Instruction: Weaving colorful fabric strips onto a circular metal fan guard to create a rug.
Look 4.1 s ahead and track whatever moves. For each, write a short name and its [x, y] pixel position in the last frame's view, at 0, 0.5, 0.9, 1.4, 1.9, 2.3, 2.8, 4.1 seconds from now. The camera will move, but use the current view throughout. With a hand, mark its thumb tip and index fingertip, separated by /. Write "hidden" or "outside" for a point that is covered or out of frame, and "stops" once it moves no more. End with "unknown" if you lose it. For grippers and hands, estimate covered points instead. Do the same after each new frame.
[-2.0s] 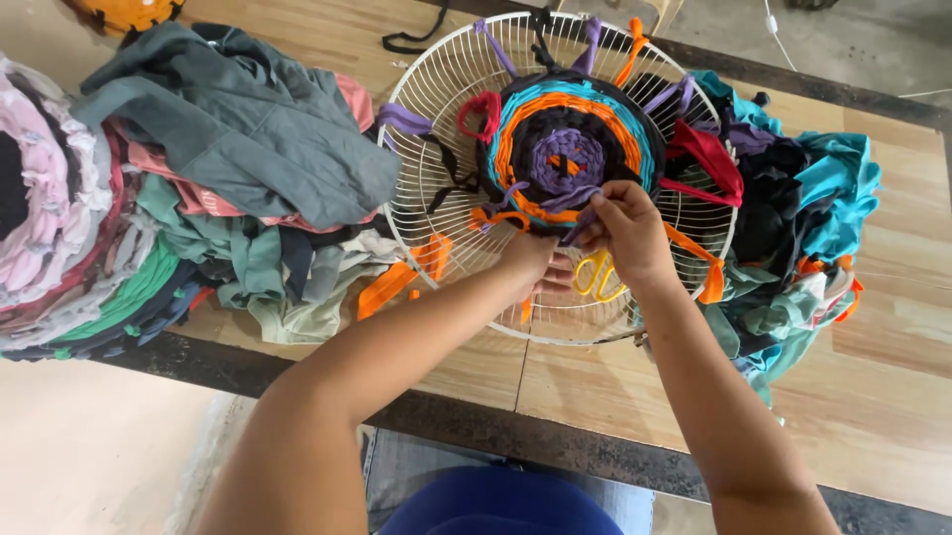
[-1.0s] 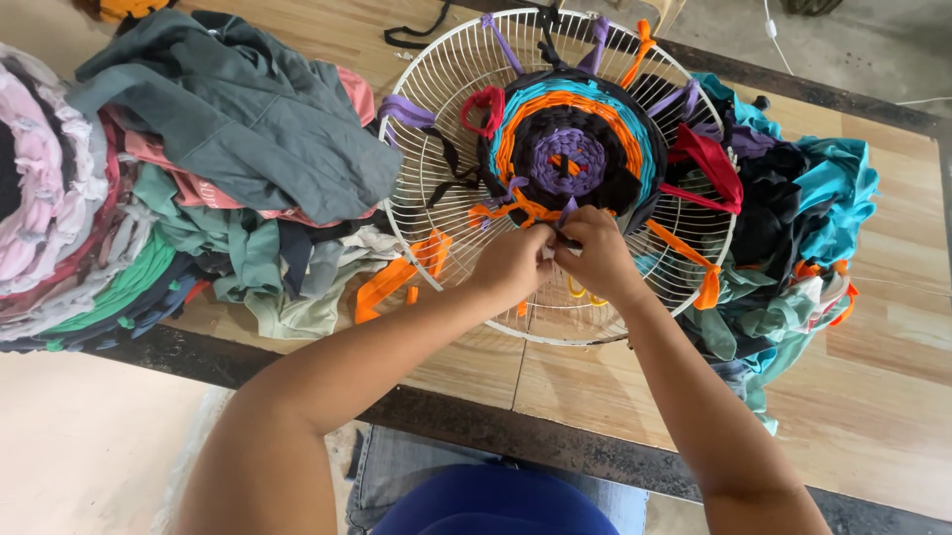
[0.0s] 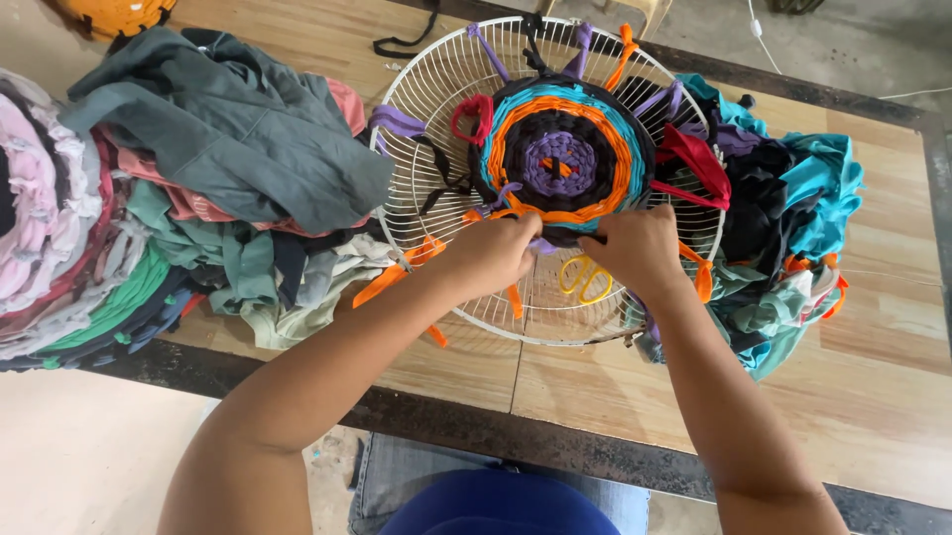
yellow-handled scissors: [586, 278] [586, 278] [586, 278] [586, 278] [586, 278] [586, 278] [622, 232] [581, 184]
purple fabric strip: [541, 245] [600, 220] [576, 202] [574, 217] [572, 231] [564, 234] [555, 239] [554, 243]
black fabric strip: [571, 238] [596, 286] [604, 286] [597, 282] [599, 299] [591, 264] [608, 255] [561, 251]
left hand: [529, 253]/[528, 236] [611, 210]/[604, 219] [570, 236]/[597, 181] [571, 234]/[565, 225] [570, 240]/[559, 232] [560, 229]/[545, 229] [551, 245]/[539, 242] [533, 227]/[528, 229]
right hand: [583, 245]/[603, 244] [574, 250]/[562, 253] [602, 217]/[592, 244] [582, 241]/[586, 219] [593, 233]/[586, 237] [607, 266]/[584, 249] [648, 237]/[643, 225] [555, 264]/[581, 264]

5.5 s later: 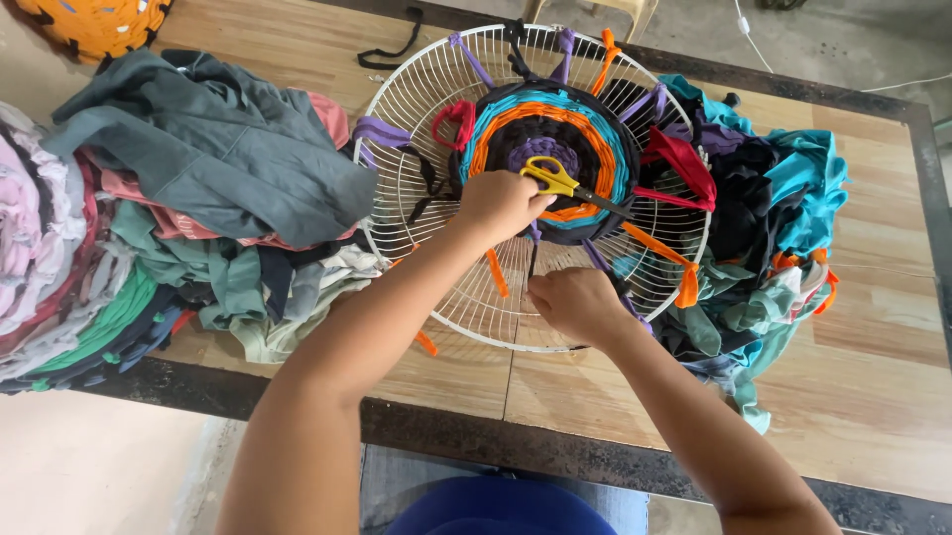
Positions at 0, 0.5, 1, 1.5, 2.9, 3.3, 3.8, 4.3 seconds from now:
purple fabric strip: [534, 230] [517, 260] [526, 251] [523, 257] [517, 244] [510, 278] [496, 268] [525, 229]
black fabric strip: [533, 265] [554, 290] [571, 307] [571, 307] [543, 274] [512, 199] [549, 238] [535, 246]
left hand: [553, 201]/[527, 207] [503, 278]/[505, 276] [520, 246]/[531, 240] [511, 262]/[527, 257] [527, 242]/[529, 249] [546, 257]/[542, 253] [525, 229]/[523, 267] [536, 237]/[516, 223]
right hand: [533, 297]/[548, 303] [546, 266]/[556, 267] [558, 224]/[541, 220] [563, 232]/[549, 227] [554, 294]/[549, 279] [526, 200]/[517, 181] [537, 254]/[527, 237] [543, 238]/[538, 224]

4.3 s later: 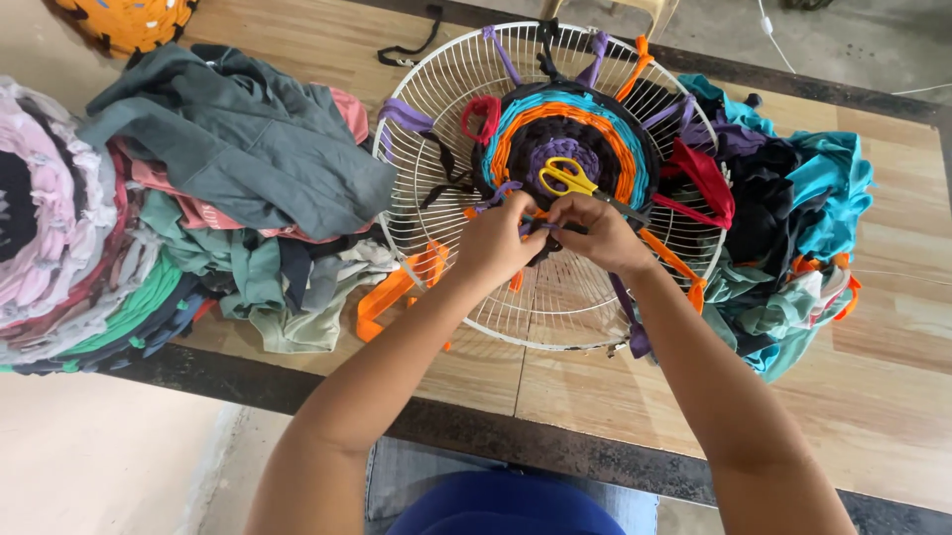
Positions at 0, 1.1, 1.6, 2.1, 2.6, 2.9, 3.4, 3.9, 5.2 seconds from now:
white wire fan guard with woven rug: [556, 177] [556, 177] [553, 177] [557, 177] [555, 178] [557, 178] [553, 160] stops
purple fabric strip: [541, 224] [532, 253] [549, 237] [541, 239] [505, 225] [482, 216] stops
black fabric strip: [547, 245] [643, 192] [568, 238] [577, 240] [622, 245] [617, 319] [604, 285] [520, 252] [520, 252]
purple fabric strip: [626, 305] [626, 305] [626, 305] [626, 305] [626, 305] [626, 305] [612, 316] [576, 299] [558, 292]
left hand: [549, 236]/[529, 222] [521, 269]/[518, 262] [544, 283]/[528, 278] [539, 283]/[521, 281] [585, 272]/[589, 224] [589, 333]/[612, 310] [586, 293]/[585, 281] [558, 310]/[561, 301] [553, 331]/[554, 319]
right hand: [555, 237]/[551, 223] [670, 137]/[661, 158] [567, 234]/[578, 228] [584, 222]/[594, 220] [620, 258]/[610, 250] [615, 314]/[613, 310] [627, 315]/[617, 296] [581, 327]/[577, 317] [563, 307]/[556, 295]

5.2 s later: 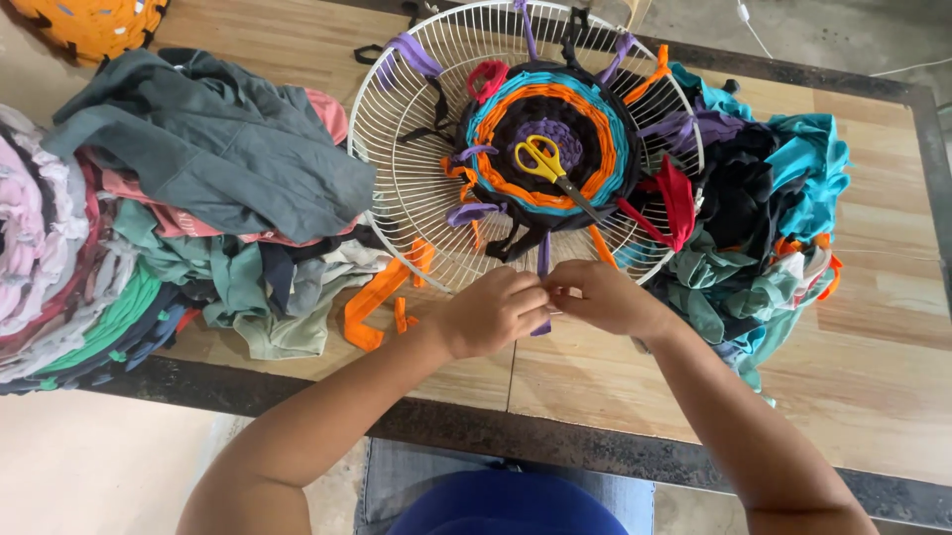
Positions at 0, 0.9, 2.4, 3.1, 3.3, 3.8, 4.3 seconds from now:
left hand: [543, 323]/[544, 311] [531, 317]/[528, 308] [528, 324]/[531, 311] [531, 321]/[524, 308] stops
right hand: [552, 300]/[545, 288] [547, 301]/[545, 296] [544, 319]/[549, 307] [543, 306]/[545, 306] [538, 308]/[542, 307] [541, 313]/[537, 304] [549, 304]/[554, 300]

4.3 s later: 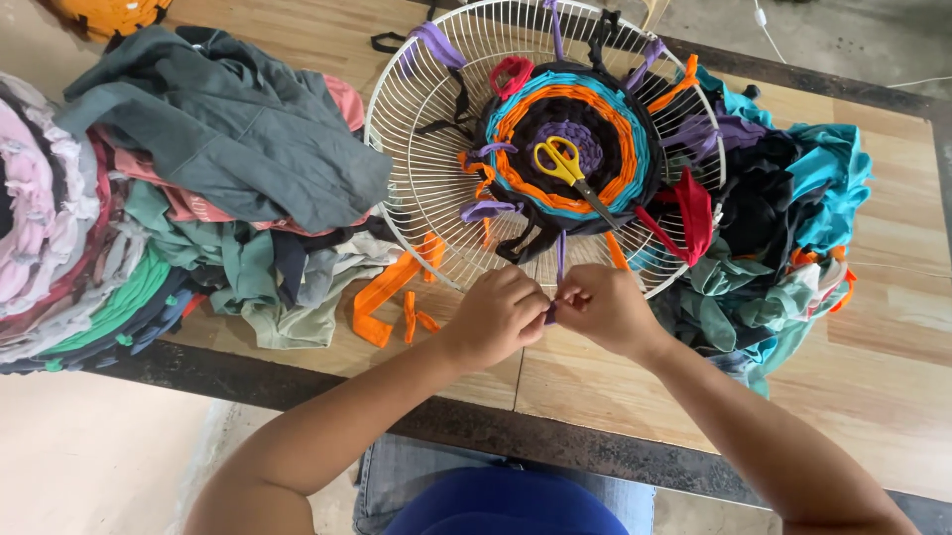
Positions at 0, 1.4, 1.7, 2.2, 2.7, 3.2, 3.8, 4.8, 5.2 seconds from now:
purple fabric strip: [555, 300] [548, 254] [571, 256] [583, 256] [585, 251] [594, 254] [591, 254] [582, 222] [554, 229]
left hand: [542, 319]/[538, 310] [567, 217]/[569, 228] [581, 234]/[582, 220] [576, 252]/[572, 262] [581, 256]/[580, 258] [579, 211]/[581, 241] [586, 226]/[583, 242] [572, 213]/[579, 237] [540, 195]/[558, 206]
right hand: [562, 307]/[567, 303] [606, 241]/[594, 234] [596, 219]/[578, 237] [587, 233]/[580, 230] [590, 240]/[584, 234] [597, 233]/[589, 247] [583, 247]/[585, 258] [588, 241]/[581, 240] [587, 209]/[589, 221]

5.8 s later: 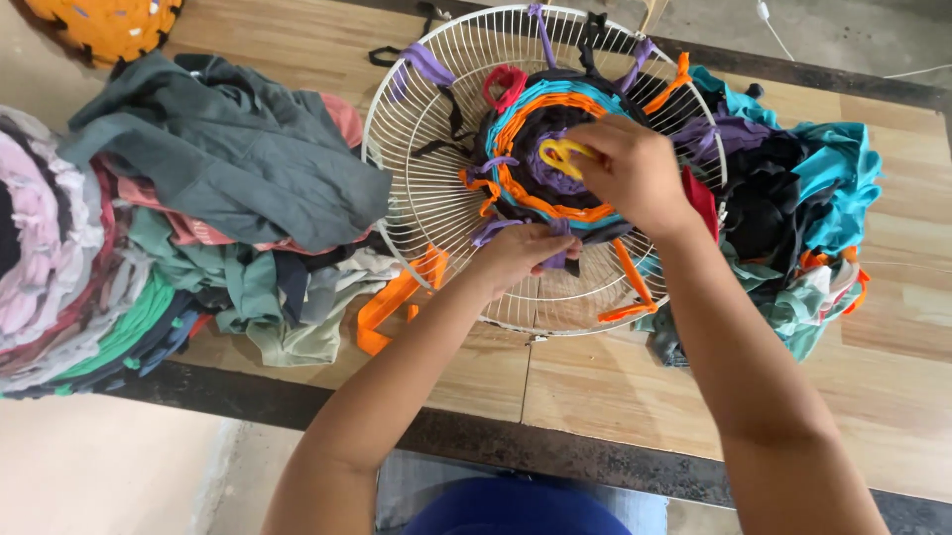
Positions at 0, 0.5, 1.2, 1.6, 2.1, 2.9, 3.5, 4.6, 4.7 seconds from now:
yellow-handled scissors: [571, 158] [587, 213] [647, 257] [643, 258] [641, 260] [643, 261] [648, 268] [657, 274] [658, 277]
purple fabric strip: [559, 241] [570, 227] [561, 206] [566, 206] [570, 209] [572, 205] [582, 210] [593, 216] [592, 219]
left hand: [568, 239]/[577, 248] [574, 244]/[586, 222] [576, 229]/[569, 190] [584, 233]/[574, 190] [588, 234]/[579, 189] [592, 235]/[580, 185] [605, 248]/[590, 184] [600, 234]/[598, 198] [601, 233]/[599, 201]
right hand: [578, 158]/[572, 139] [592, 244]/[599, 209] [665, 285]/[644, 255] [658, 279]/[644, 253] [654, 280]/[640, 262] [652, 280]/[643, 265] [654, 285]/[651, 278] [663, 293]/[661, 278] [663, 300]/[659, 280]

